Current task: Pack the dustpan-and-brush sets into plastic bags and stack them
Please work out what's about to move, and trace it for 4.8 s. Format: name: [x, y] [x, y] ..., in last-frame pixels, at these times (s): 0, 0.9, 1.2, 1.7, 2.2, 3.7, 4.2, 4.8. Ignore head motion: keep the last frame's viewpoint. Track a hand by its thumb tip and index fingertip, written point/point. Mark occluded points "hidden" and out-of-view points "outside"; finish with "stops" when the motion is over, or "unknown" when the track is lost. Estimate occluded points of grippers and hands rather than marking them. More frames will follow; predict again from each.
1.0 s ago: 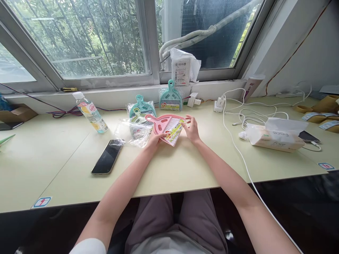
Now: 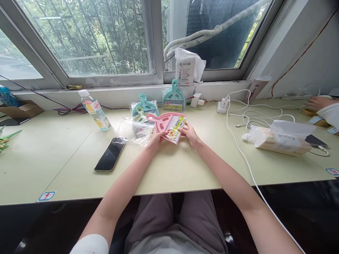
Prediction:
pink dustpan-and-brush set: [168, 126] [176, 123] [175, 125] [177, 124] [172, 125] [172, 122] stops
colorful paper label card: [176, 128] [183, 125] [183, 126] [184, 126] [179, 127] [178, 126] [180, 123] [179, 124]
clear plastic bag: [135, 131] [129, 131] [129, 128] [131, 126] [140, 127] [158, 117] [165, 107] [168, 113]
left hand: [169, 132]/[165, 123] [148, 126]/[143, 121] [144, 130]/[145, 117] [150, 129]/[145, 117] [152, 133]/[157, 126] [163, 131]/[171, 124] [148, 118]/[137, 111] [166, 125]/[163, 117]
right hand: [178, 128]/[181, 123] [185, 126]/[189, 122] [185, 126]/[189, 122] [185, 126]/[190, 122] [182, 126]/[185, 121] [179, 127]/[180, 123] [181, 123]/[182, 120] [181, 124]/[181, 122]

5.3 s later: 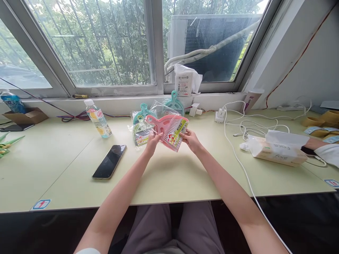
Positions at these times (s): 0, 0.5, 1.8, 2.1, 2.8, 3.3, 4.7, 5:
clear plastic bag: [166, 123] [169, 125] [174, 129] stops
left hand: [163, 133]/[160, 124] [168, 134]/[166, 128] [171, 140]/[163, 125] [172, 141]/[165, 125] [171, 137]/[154, 123] [166, 139]/[169, 139] [169, 135]/[172, 133] [165, 134]/[167, 130]
right hand: [179, 133]/[179, 130] [178, 133]/[180, 131] [187, 130]/[185, 131] [188, 128]/[186, 130] [180, 135]/[182, 130] stops

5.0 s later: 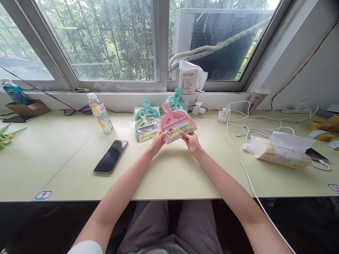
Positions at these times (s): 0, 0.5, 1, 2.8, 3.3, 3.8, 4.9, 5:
pink dustpan-and-brush set: [176, 123] [176, 124] [175, 124] [168, 127] [172, 128] [176, 127] [174, 110] [173, 110]
colorful paper label card: [180, 131] [179, 132] [178, 133] [169, 133] [173, 136] [177, 136] [173, 117] [172, 117]
clear plastic bag: [176, 124] [176, 126] [175, 126] [168, 128] [172, 128] [176, 128] [174, 111] [173, 110]
left hand: [168, 131]/[169, 128] [172, 134]/[173, 129] [170, 134]/[168, 127] [161, 134]/[161, 131] [166, 138]/[167, 134] [170, 136]/[168, 129] [156, 137]/[158, 132] [156, 138]/[158, 132]
right hand: [182, 132]/[184, 128] [181, 132]/[184, 128] [181, 133]/[182, 130] [182, 133]/[180, 130] [183, 133]/[185, 131] [185, 134]/[187, 129] [182, 120]/[185, 117] [180, 118]/[183, 116]

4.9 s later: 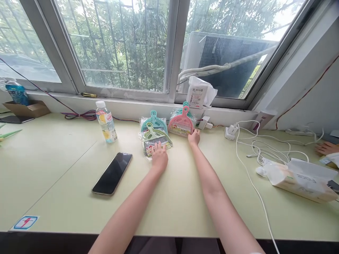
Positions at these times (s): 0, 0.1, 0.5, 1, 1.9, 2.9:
right hand: [189, 134]/[192, 131] [187, 132]/[191, 130] [190, 129]/[193, 130] [191, 132]/[195, 129] [180, 134]/[180, 130] [186, 133]/[184, 127]

